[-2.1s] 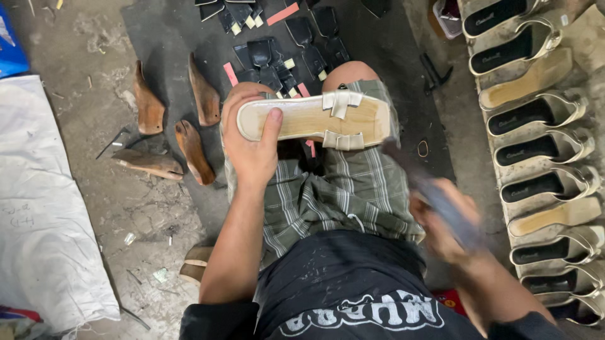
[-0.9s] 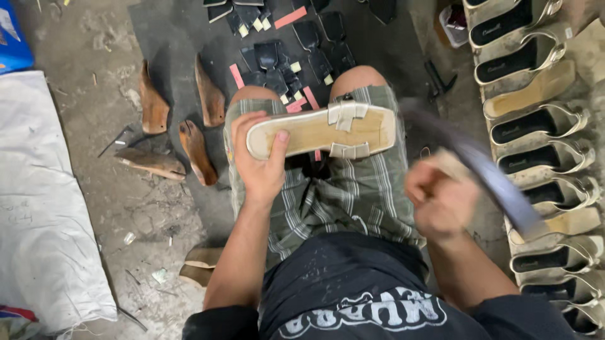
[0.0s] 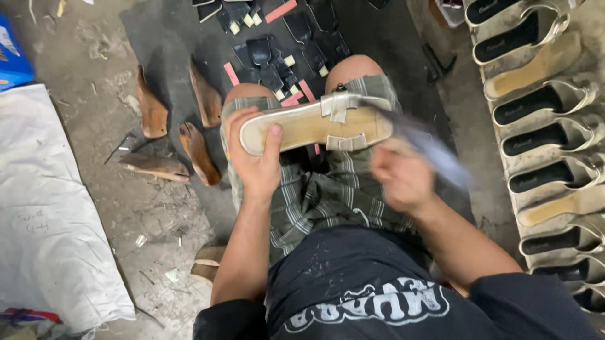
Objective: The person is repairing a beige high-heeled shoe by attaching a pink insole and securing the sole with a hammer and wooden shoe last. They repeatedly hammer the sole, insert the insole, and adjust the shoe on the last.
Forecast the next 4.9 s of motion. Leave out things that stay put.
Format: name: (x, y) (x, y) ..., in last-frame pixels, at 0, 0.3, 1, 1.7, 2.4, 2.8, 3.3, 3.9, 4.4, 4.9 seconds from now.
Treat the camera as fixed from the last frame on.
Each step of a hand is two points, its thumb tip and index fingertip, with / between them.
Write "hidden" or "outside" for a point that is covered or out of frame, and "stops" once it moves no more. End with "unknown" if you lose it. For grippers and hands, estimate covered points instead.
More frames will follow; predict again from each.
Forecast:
beige buckled sandal: (317, 126) (313, 129) (286, 124) (277, 163) (299, 137) (314, 124) (311, 129) (314, 132) stops
wooden-handled hammer: (411, 149) (438, 197) (378, 197) (381, 191) (381, 191) (381, 191) (381, 191) (387, 194) (368, 162) (416, 157)
pink insole strip: hidden hidden hidden hidden hidden (397, 85) (324, 130) stops
brown wooden shoe last: hidden hidden hidden (250, 143) (271, 134) hidden hidden hidden hidden hidden
left hand: (275, 129)/(258, 119) (273, 123)/(257, 113) (231, 125)/(218, 112) (209, 144)/(210, 134) (257, 142)/(242, 130) (275, 128)/(258, 113) (289, 133)/(266, 116) (286, 131)/(261, 118) stops
right hand: (378, 152)/(373, 170) (424, 206)/(403, 194) (393, 210)/(394, 193) (373, 105)/(374, 106) (368, 118)/(365, 117) (432, 82)/(432, 74) (362, 124)/(362, 118) (400, 214)/(401, 190) (369, 170)/(368, 161) (403, 170)/(394, 163)

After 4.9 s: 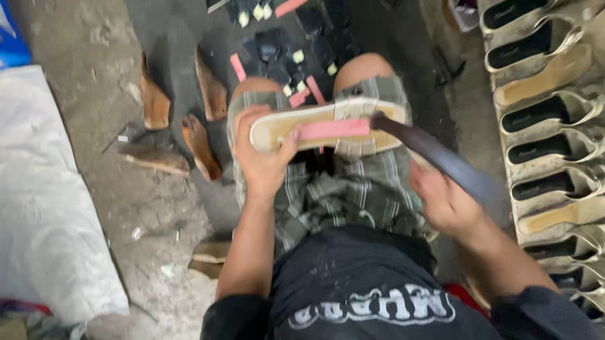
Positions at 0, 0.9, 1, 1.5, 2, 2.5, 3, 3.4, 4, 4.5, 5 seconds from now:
beige buckled sandal: (328, 129) (429, 152) (453, 160) (307, 130) (234, 103) outside hidden hidden hidden hidden hidden
wooden-handled hammer: (430, 162) hidden hidden hidden (395, 182) stops
pink insole strip: (333, 129) (385, 138) (402, 143) hidden hidden hidden hidden hidden hidden hidden hidden
brown wooden shoe last: hidden (345, 170) (358, 178) (341, 156) (334, 206) (365, 213) (365, 213) (365, 213) (372, 227) (373, 234) (371, 221)
left hand: (296, 129)/(270, 113) (298, 129)/(321, 120) (307, 134)/(333, 125) (260, 129)/(305, 100) (145, 82)/(240, 42) (357, 157)/(363, 158) (349, 168)/(345, 177) (358, 184)/(343, 182) (369, 193)/(336, 189) (370, 214)/(345, 204) (375, 187)/(370, 184)
right hand: (416, 176)/(406, 167) (375, 191)/(392, 148) (372, 193)/(390, 149) (342, 206)/(354, 140) (358, 238)/(338, 191) (474, 65)/(480, 31) unknown

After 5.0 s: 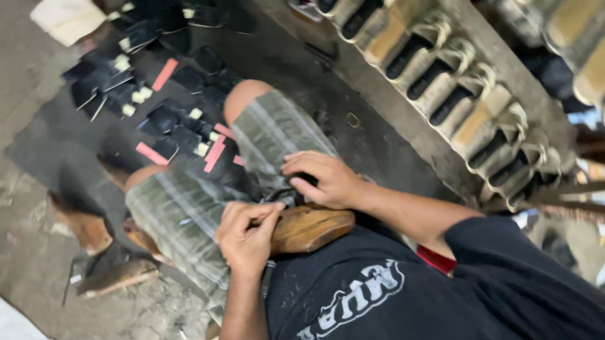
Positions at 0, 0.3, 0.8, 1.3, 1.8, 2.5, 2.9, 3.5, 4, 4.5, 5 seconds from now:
brown wooden shoe last: (304, 229) (303, 228) (305, 233) (200, 256) (226, 324) (198, 314) (198, 314) hidden hidden hidden hidden
orange-brown wooden shoe last with slotted toe: (144, 241) (144, 241) (144, 241) (144, 241) (144, 241) (144, 241) (138, 223) (214, 157) (228, 159) stops
beige sole with black lining: hidden hidden hidden hidden hidden hidden hidden hidden hidden outside (77, 192)
left hand: (279, 206)/(271, 206) (280, 205)/(270, 205) (314, 248)/(293, 199) (186, 284)/(177, 272) (215, 330)/(224, 339) (168, 282)/(170, 285) (157, 228)/(156, 232) (172, 208)/(154, 186) (203, 195)/(177, 174) (203, 194)/(171, 172) (71, 221)/(86, 168)
right hand: (295, 182)/(289, 174) (297, 180)/(291, 170) (299, 181)/(293, 172) (285, 151)/(278, 149) (288, 138)/(279, 135) (321, 146)/(321, 142) (333, 121)/(334, 119) outside outside outside (209, 166)/(166, 147)

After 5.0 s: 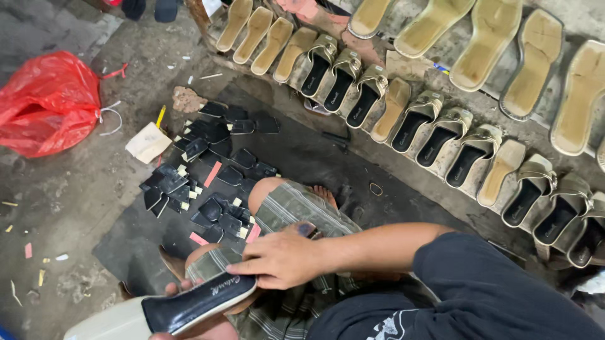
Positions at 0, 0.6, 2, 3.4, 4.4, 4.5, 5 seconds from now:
orange-brown wooden shoe last with slotted toe: (271, 271) (277, 276) (281, 276) (277, 274) (277, 270) (277, 271) (285, 259)
beige sole with black lining: (161, 312) (205, 172) (236, 178) (236, 178) (235, 176) (235, 176) (178, 291)
left hand: (151, 337)/(167, 287) (250, 281)/(224, 263) (256, 280)/(240, 265) (257, 278)/(237, 264) (254, 276)/(236, 261) (254, 275)/(236, 261) (238, 276)/(219, 259)
right hand: (258, 282)/(226, 271) (275, 226)/(264, 224) (277, 220)/(270, 220) (278, 219)/(273, 220) (277, 216)/(271, 218) (276, 216)/(270, 217) (281, 281)/(266, 270)

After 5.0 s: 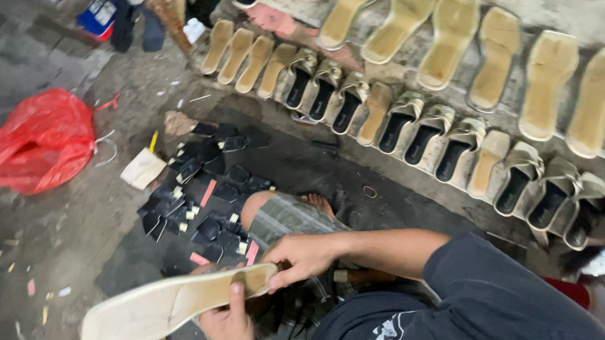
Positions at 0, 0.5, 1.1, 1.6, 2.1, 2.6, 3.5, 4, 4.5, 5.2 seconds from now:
orange-brown wooden shoe last with slotted toe: (280, 263) (287, 253) (287, 253) (287, 253) (276, 254) (296, 245) (297, 303) (291, 302) (260, 274) (253, 269)
beige sole with black lining: (180, 300) (181, 287) (192, 289) (185, 283) outside (258, 278) (280, 292) (270, 291) (235, 237) (229, 235)
tan sole with beige edging: (340, 20) (340, 20) (306, 12) (303, 26) hidden hidden hidden hidden hidden hidden
beige buckle strap with black underside: hidden hidden hidden hidden (253, 181) (253, 181) (253, 181) (253, 181) (253, 181) (282, 170)
left hand: (237, 282)/(218, 267) (229, 274)/(218, 262) (242, 268)/(217, 256) (229, 273)/(209, 259) outside/(181, 300) (220, 290)/(262, 256) (257, 291)/(302, 264) (247, 286)/(274, 258) (247, 250)/(236, 241) (241, 248)/(231, 239)
right hand: (278, 284)/(264, 275) (313, 64)/(298, 70) (299, 29)/(290, 28) (265, 211)/(253, 207) (282, 281)/(255, 271) (315, 221)/(319, 244) (270, 230)/(264, 228) (267, 235)/(259, 221) (266, 172)/(266, 169) (292, 170)/(288, 159)

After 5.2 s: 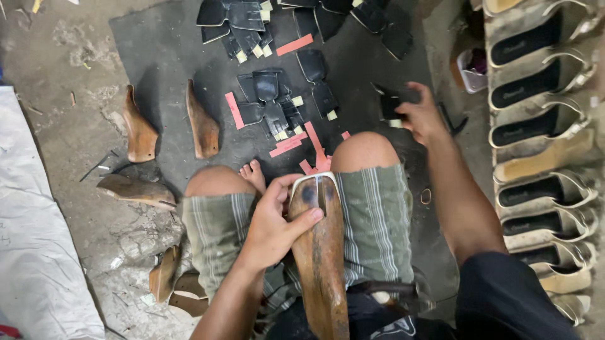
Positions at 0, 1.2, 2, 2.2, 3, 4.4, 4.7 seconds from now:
orange-brown wooden shoe last with slotted toe: (320, 253) outside outside outside outside outside outside
beige sole with black lining: (312, 177) (314, 312) (328, 312) (328, 311) (330, 321) outside outside
beige buckle strap with black underside: (394, 102) outside outside outside outside outside outside
left hand: (320, 214)/(308, 179) outside/(326, 296) outside/(332, 295) outside/(327, 299) outside/(326, 309) outside outside/(356, 329)
right hand: (401, 110)/(408, 91) outside/(368, 319) (380, 306)/(376, 291) (379, 302)/(369, 290) (374, 314)/(367, 303) outside/(394, 333) outside/(394, 335)

